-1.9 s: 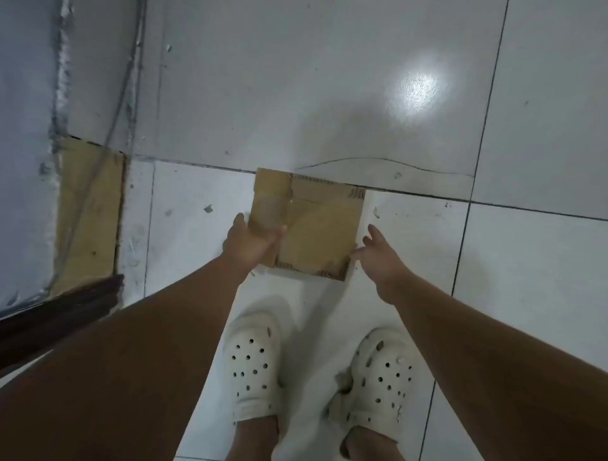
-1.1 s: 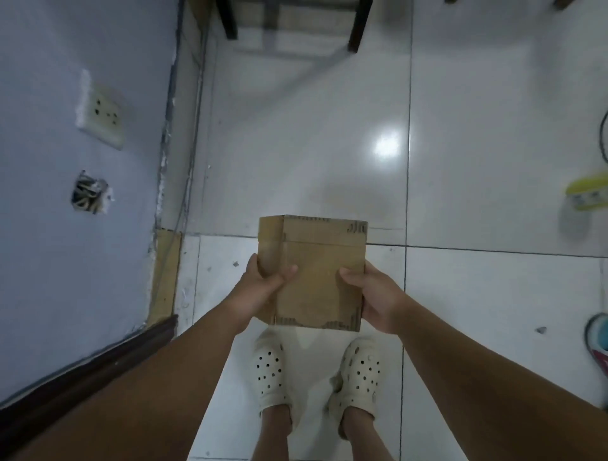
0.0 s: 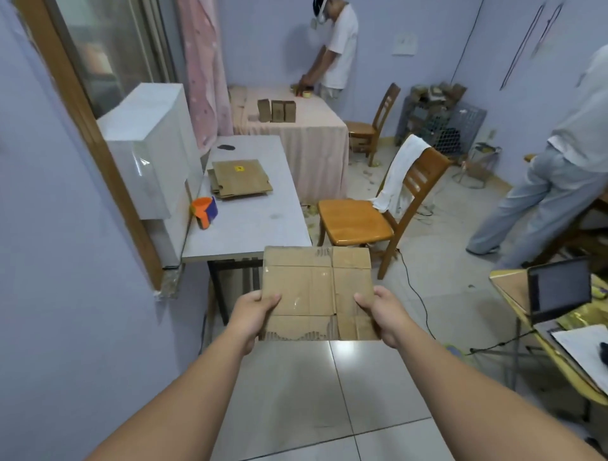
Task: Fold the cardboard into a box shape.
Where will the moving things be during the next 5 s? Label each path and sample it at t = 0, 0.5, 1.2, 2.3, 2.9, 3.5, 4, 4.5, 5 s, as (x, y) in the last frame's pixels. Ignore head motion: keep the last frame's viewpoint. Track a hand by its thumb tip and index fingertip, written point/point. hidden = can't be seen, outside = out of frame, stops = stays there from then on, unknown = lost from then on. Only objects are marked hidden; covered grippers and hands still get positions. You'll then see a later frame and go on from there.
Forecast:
small brown cardboard box: (317, 294) (351, 230) (385, 189) (305, 142) (265, 149) (240, 144) (231, 139) (230, 148) (252, 154)
left hand: (281, 296)/(283, 301) (322, 230)/(325, 232) (363, 188)/(365, 191) (294, 143)/(293, 143) (256, 152)/(253, 154) (234, 147)/(237, 145) (230, 136)/(226, 140) (228, 148)/(224, 150) (256, 152)/(249, 156)
right hand: (354, 296)/(354, 294) (372, 223)/(375, 223) (392, 190)/(416, 180) (312, 136)/(314, 136) (269, 141)/(266, 139) (240, 139)/(237, 139) (229, 135)/(223, 135) (229, 143)/(216, 137) (253, 149)/(240, 142)

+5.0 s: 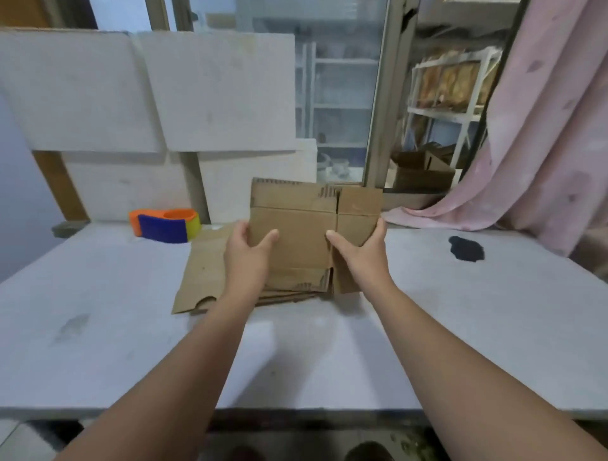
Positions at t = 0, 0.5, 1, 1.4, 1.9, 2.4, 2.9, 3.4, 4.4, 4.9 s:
small brown cardboard box: (312, 237) (301, 285) (293, 257) (296, 280) (299, 287) (289, 288) (294, 298) (279, 269) (305, 302) (295, 301)
left hand: (278, 226)/(267, 222) (261, 287)/(261, 276) (257, 256)/(239, 242) (275, 261)/(244, 223) (269, 258)/(281, 255) (267, 261)/(240, 228) (259, 255)/(277, 266) (247, 226)/(263, 248) (257, 283)/(272, 276) (244, 282)/(262, 266)
right hand: (325, 231)/(374, 213) (313, 282)/(358, 258) (304, 257)/(341, 235) (310, 252)/(338, 219) (338, 247)/(316, 242) (310, 262)/(334, 229) (320, 256)/(319, 271) (304, 246)/(300, 230) (307, 294)/(356, 233) (297, 331)/(342, 240)

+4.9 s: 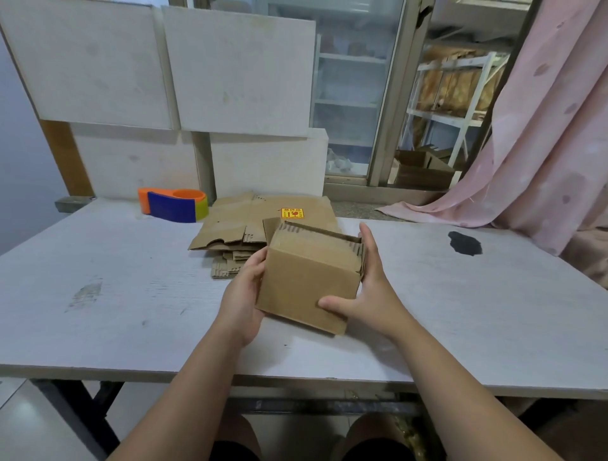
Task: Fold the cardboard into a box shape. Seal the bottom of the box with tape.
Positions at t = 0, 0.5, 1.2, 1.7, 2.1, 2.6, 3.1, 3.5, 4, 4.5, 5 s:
small brown cardboard box: (311, 276) (300, 282) (301, 279) (301, 279) (301, 282) (297, 283) (278, 286) (250, 278) stops
orange and blue tape dispenser: (173, 204) (173, 204) (173, 204) (173, 204) (173, 204) (173, 204) (173, 204) (173, 204) (172, 201) (177, 202) (190, 131)
left hand: (261, 257)/(277, 243) (258, 241)/(256, 217) (289, 246)/(294, 243) (283, 249)/(286, 236) (277, 251)/(250, 219) (272, 254)/(278, 242) (262, 239)/(270, 240) (196, 207)/(206, 201) (198, 214)/(188, 201) (194, 214)/(190, 209) (216, 165)/(203, 154)
right hand: (314, 302)/(360, 219) (325, 249)/(329, 271) (315, 230)/(329, 209) (330, 258)/(323, 237) (348, 237)/(330, 237) (313, 254)/(310, 255) (284, 247)/(273, 246) (223, 235)/(229, 233) (216, 239)/(210, 227) (217, 239)/(209, 232) (229, 215)/(245, 186)

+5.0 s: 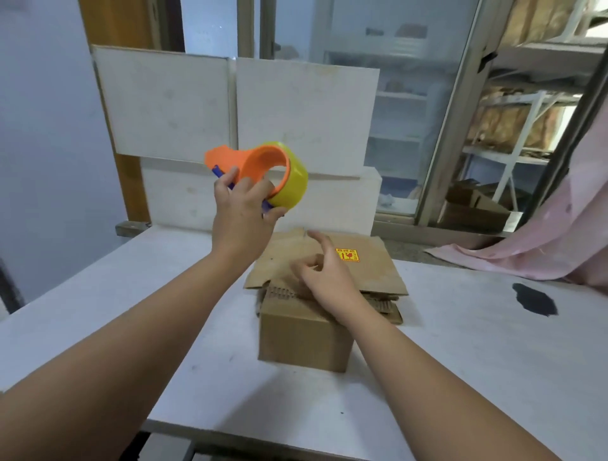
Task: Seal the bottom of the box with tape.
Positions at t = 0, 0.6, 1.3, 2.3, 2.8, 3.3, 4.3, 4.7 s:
orange and blue tape dispenser: (259, 175) (324, 224) (316, 230) (330, 237) (324, 239) (346, 238) (363, 271) (379, 276)
left hand: (279, 208)/(268, 196) (321, 265)/(310, 214) (262, 233)/(258, 231) (282, 239)/(276, 245) (279, 244)/(282, 237) (295, 247)/(293, 249) (309, 252)/(296, 254) (297, 250)/(296, 257)
right hand: (288, 260)/(304, 229) (349, 237)/(336, 243) (353, 235)/(341, 250) (370, 236)/(358, 237) (337, 253)/(369, 228) (361, 229)/(394, 237) (400, 264)/(398, 250) (414, 280)/(418, 232)

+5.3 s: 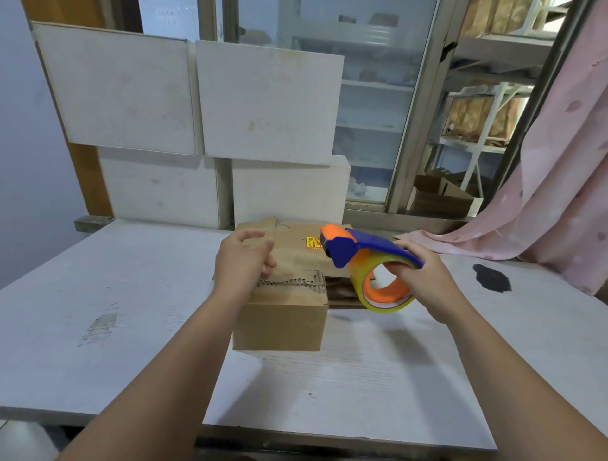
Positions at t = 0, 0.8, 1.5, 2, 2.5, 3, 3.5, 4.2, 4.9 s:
orange and blue tape dispenser: (371, 266) (323, 256) (330, 253) (336, 252) (335, 253) (334, 252) (330, 253) (332, 246) (350, 292)
left hand: (269, 240)/(267, 232) (236, 242)/(238, 239) (213, 255)/(214, 268) (226, 271)/(231, 283) (227, 278)/(235, 294) (216, 279)/(214, 273) (271, 282)/(240, 246) (268, 283)/(255, 248) (275, 285)/(269, 261)
right hand: (383, 261)/(382, 246) (347, 255)/(343, 225) (335, 266)/(341, 238) (338, 271)/(345, 247) (337, 273)/(345, 247) (337, 272)/(344, 244) (333, 265)/(338, 220) (354, 250)/(336, 224) (361, 306)/(351, 284)

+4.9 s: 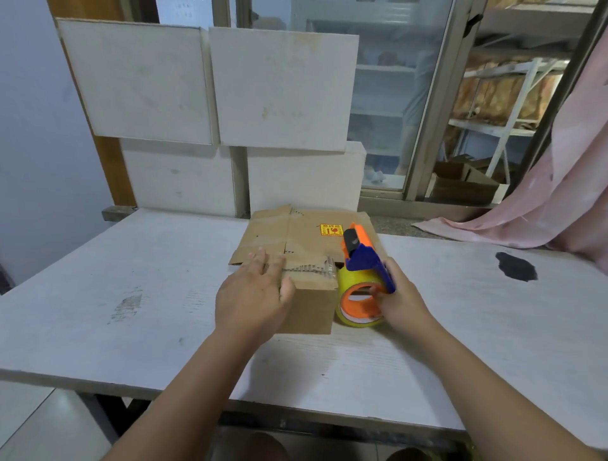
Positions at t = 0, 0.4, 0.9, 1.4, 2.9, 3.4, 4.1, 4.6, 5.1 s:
small brown cardboard box: (290, 295) (280, 298) (277, 302) stops
orange and blue tape dispenser: (364, 278) (359, 278) (368, 279) (384, 285) (389, 291) (389, 276) (399, 340) (406, 339) (405, 328)
left hand: (288, 269)/(282, 246) (350, 293)/(334, 249) (335, 294)/(328, 254) (335, 291)/(331, 252) (335, 314)/(331, 275) (337, 302)/(327, 277) (352, 334)/(335, 296) (351, 301)/(339, 291) (330, 286)/(332, 256)
right hand: (375, 292)/(364, 269) (368, 293)/(365, 276) (363, 285)/(368, 230) (378, 282)/(385, 236) (361, 279)/(351, 260) (347, 268)/(342, 262) (383, 300)/(391, 329) (398, 319)/(381, 357) (400, 314)/(393, 341)

